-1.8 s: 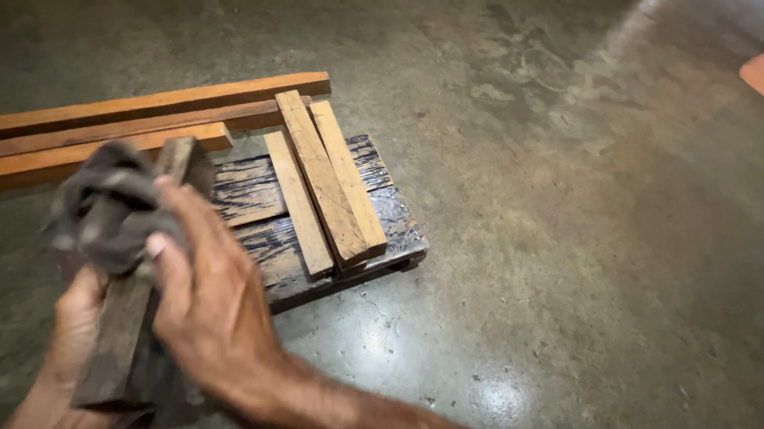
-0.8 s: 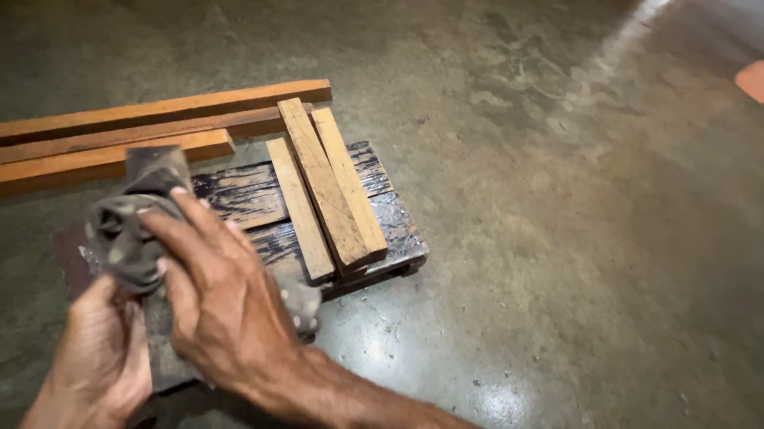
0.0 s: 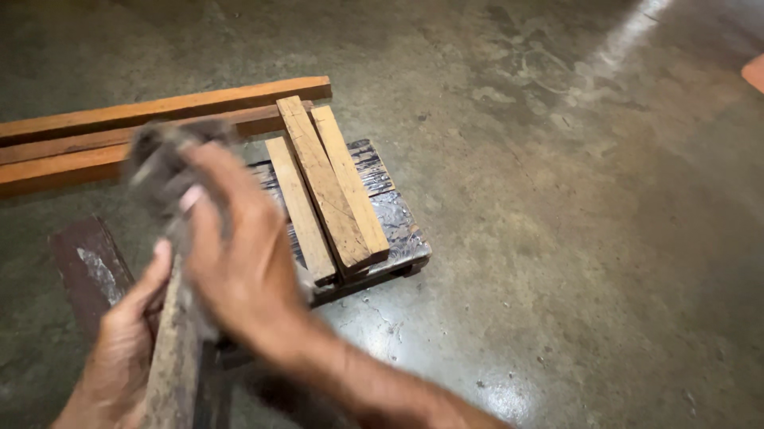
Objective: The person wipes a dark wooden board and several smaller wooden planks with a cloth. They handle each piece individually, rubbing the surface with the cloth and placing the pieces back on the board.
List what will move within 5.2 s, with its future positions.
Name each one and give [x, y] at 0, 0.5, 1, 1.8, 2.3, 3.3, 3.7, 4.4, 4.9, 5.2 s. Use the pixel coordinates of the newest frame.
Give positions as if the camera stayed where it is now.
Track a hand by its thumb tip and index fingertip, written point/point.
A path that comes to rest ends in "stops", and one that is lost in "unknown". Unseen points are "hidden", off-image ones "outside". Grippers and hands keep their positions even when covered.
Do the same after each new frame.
grey polka-dot cloth: [167, 173] [184, 187] [247, 216] [253, 319] [257, 385] stops
dark weathered wooden plank: [179, 316] [178, 320] [195, 300] [163, 234] [225, 222] [274, 240] stops
maroon painted wooden board: [95, 274] [95, 274] [95, 274] [95, 274] [95, 274] [95, 274] [59, 297] [87, 289] [97, 309] [103, 316]
left hand: [165, 264]/[205, 259] [156, 253]/[194, 251] [149, 265]/[184, 259] [149, 216]/[137, 200] [238, 221]/[188, 213] [136, 289]/[120, 269] [147, 342]/[114, 306] [164, 315]/[110, 287] [140, 356]/[95, 322] [153, 352]/[82, 324]
right hand: [200, 201]/[181, 157] [209, 200]/[205, 146] [255, 169]/[255, 132] [236, 293]/[226, 259] [238, 317]/[241, 263] [165, 353]/[153, 299] [184, 414]/[177, 386] [176, 401]/[175, 391] [146, 397]/[150, 391] [175, 401]/[156, 365]

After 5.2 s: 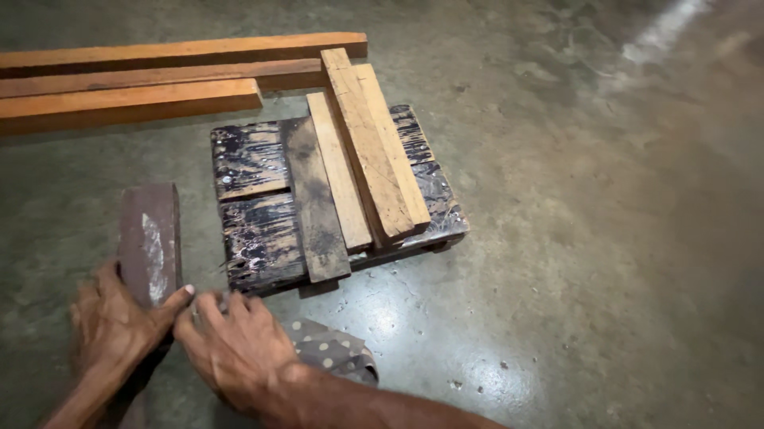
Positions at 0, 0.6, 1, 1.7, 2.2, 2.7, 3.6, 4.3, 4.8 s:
grey polka-dot cloth: [322, 350] [156, 287] [236, 255] [266, 250] [229, 228] [268, 234] [246, 254] [281, 284] [258, 303]
maroon painted wooden board: [150, 262] [90, 230] [193, 223] [215, 197] [219, 202] [224, 208] [182, 189] [86, 203] [111, 189]
left hand: [181, 301]/[109, 266] [70, 258]/[94, 217] [168, 244]/[222, 232] [185, 231]/[211, 205] [205, 242]/[245, 228] [194, 219]/[249, 217] [161, 210]/[205, 193] [41, 164]/[97, 157] [39, 147]/[129, 122]
right hand: [211, 355]/[192, 317] [193, 293]/[179, 233] [240, 176]/[249, 119] [279, 159]/[295, 114] [239, 195]/[247, 149] [286, 167]/[288, 121] [254, 194]/[251, 154] [250, 225]/[235, 160] [236, 271]/[238, 193]

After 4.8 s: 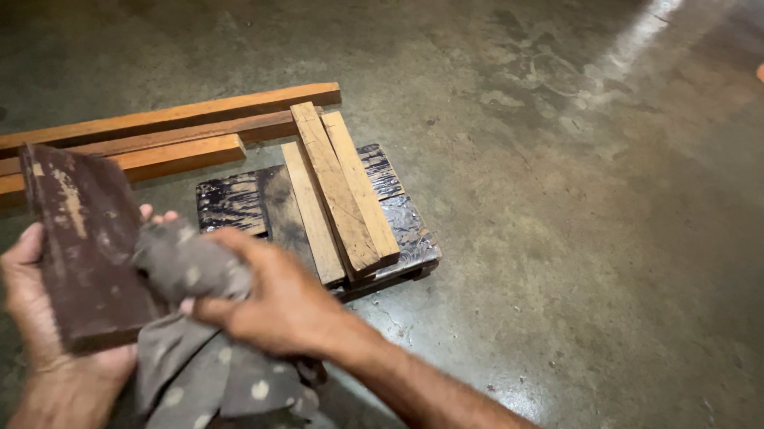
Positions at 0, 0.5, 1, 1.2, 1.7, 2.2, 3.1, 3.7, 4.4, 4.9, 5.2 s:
grey polka-dot cloth: [209, 334] [216, 255] [217, 267] [249, 223] [235, 228] [138, 274] [223, 331] [248, 345] stops
maroon painted wooden board: [93, 250] [195, 285] [204, 284] [225, 295] [197, 299] [129, 351] [81, 283] [219, 221] [254, 208] [259, 214] [270, 214]
left hand: [34, 223]/[112, 193] [181, 248]/[226, 247] [183, 251]/[218, 250] [177, 265]/[217, 258] [199, 270]/[236, 259] [156, 247]/[196, 237] [33, 207]/[78, 212] [234, 189]/[188, 192] [266, 193]/[213, 185] [261, 237]/[239, 212] [267, 238]/[247, 213]
right hand: [196, 309]/[202, 243] [209, 232]/[230, 154] [237, 229]/[251, 165] [266, 187]/[263, 164] [262, 186]/[263, 157] [175, 344]/[145, 258] [224, 336]/[225, 295] [228, 320]/[250, 226] [278, 295]/[277, 233] [284, 292]/[279, 229] [285, 285]/[282, 226]

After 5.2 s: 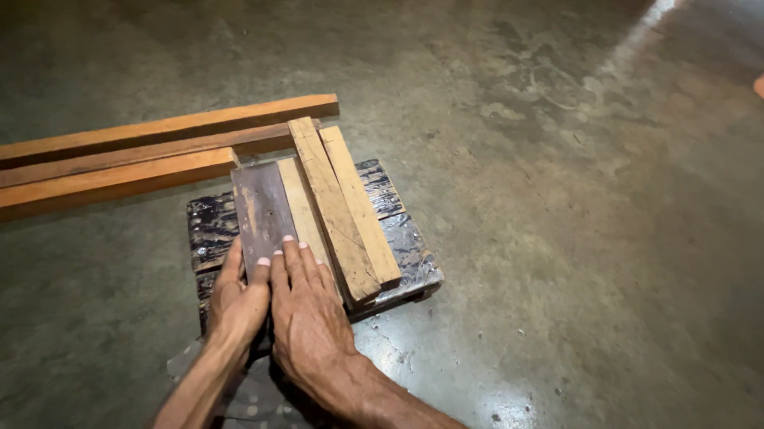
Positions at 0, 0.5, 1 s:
left hand: [264, 260]/[242, 232] [258, 269]/[203, 235] [233, 287]/[215, 268]
right hand: [285, 313]/[282, 251] [261, 315]/[255, 241] [216, 323]/[184, 274]

